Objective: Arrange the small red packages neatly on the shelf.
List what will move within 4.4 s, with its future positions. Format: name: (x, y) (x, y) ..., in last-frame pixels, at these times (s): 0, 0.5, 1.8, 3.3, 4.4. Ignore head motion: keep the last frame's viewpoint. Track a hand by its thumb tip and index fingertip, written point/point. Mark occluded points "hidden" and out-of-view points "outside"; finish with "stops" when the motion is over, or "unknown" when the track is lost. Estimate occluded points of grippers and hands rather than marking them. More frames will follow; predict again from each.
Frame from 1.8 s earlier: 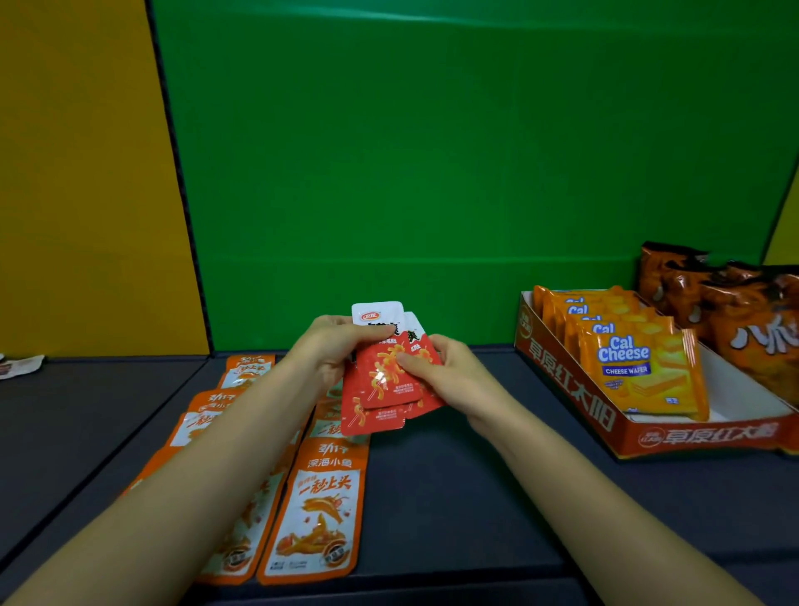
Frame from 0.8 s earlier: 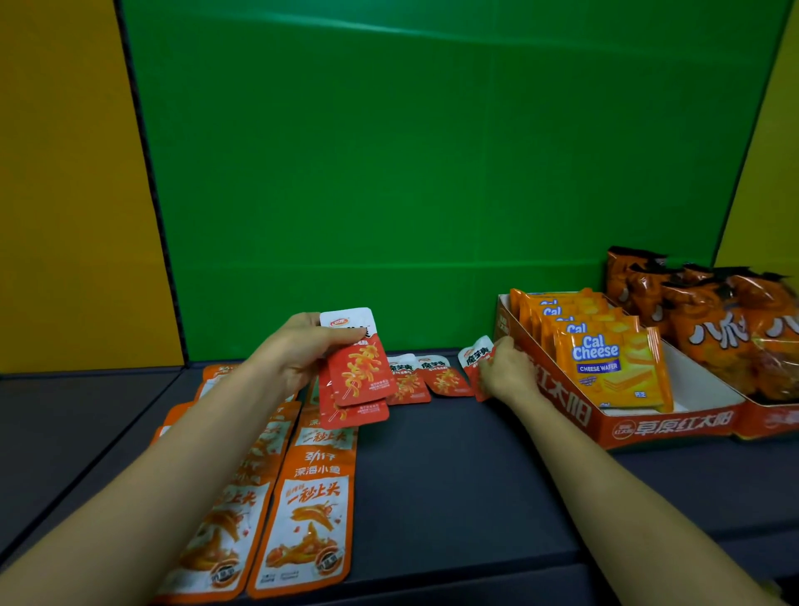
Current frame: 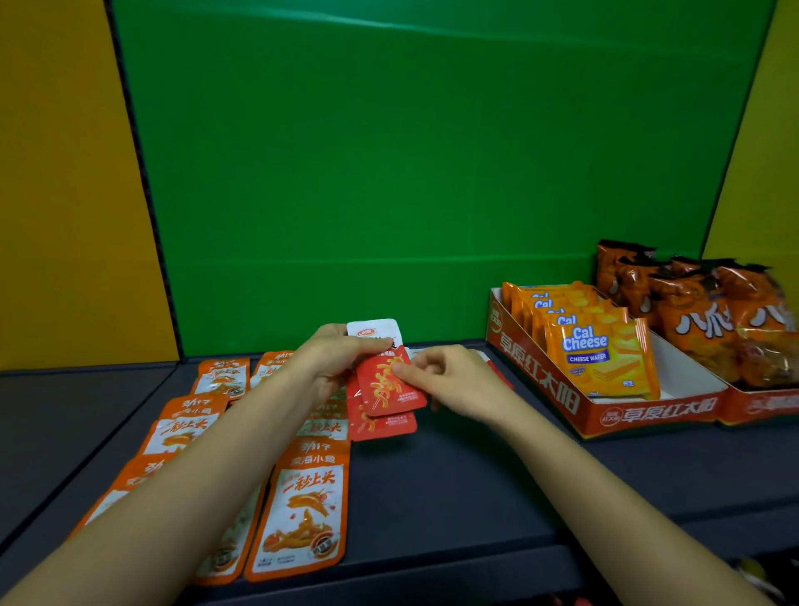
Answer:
small red and white snack packet: (386, 369) (447, 360) (459, 416) hidden hidden
small red and white snack packet: (378, 421) (382, 398) (408, 415) stops
left hand: (395, 345)/(389, 342) (375, 365)/(380, 352) (383, 363)/(374, 353) outside outside
right hand: (389, 358)/(408, 388) (449, 357)/(446, 367) (452, 383)/(454, 375) outside outside

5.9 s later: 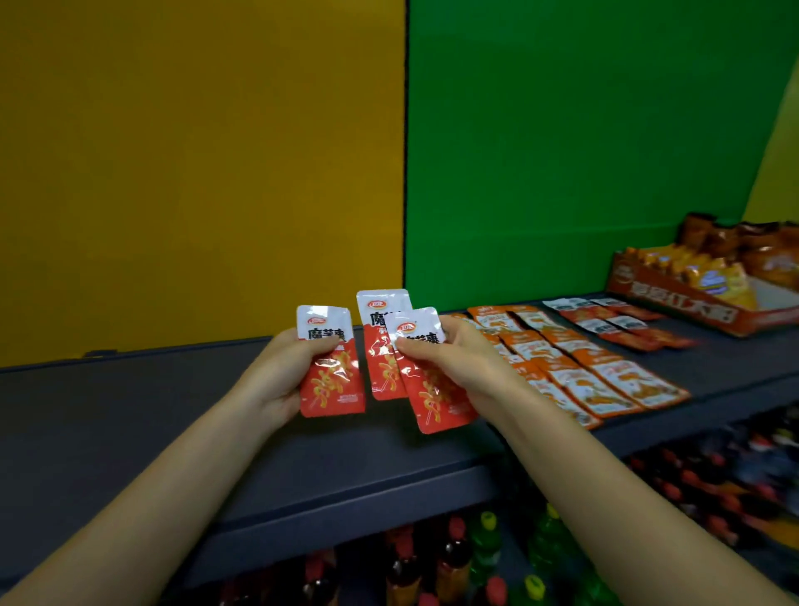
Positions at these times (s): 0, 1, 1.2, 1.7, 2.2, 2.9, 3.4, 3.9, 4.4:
small red and white snack packet: (431, 370) (717, 312) (707, 314) (675, 325) hidden hidden outside outside hidden
small red and white snack packet: (385, 345) (646, 301) (646, 295) (673, 302) (716, 320) (735, 334) (691, 361) (695, 372) (699, 383)
small red and white snack packet: (330, 360) (590, 311) (592, 304) (629, 312) (671, 329) (664, 337) (666, 351) (711, 346) (738, 345)
small red and white snack packet: hidden hidden hidden hidden hidden (706, 311) (710, 311) (713, 310) (739, 340)
left hand: (342, 338)/(348, 329) (607, 286)/(617, 289) (611, 282)/(621, 284) (637, 289)/(646, 289) (677, 305)/(685, 304) (666, 315)/(659, 317) (667, 326)/(655, 331) (699, 318)/(687, 321) (707, 322)/(691, 323)
right hand: (393, 345)/(394, 330) (678, 291)/(677, 288) (674, 298)/(687, 284) (650, 313)/(654, 305) (708, 287)/(682, 316) (705, 308)/(713, 330) (666, 332)/(679, 346) (716, 321)/(742, 337) (738, 324)/(743, 337)

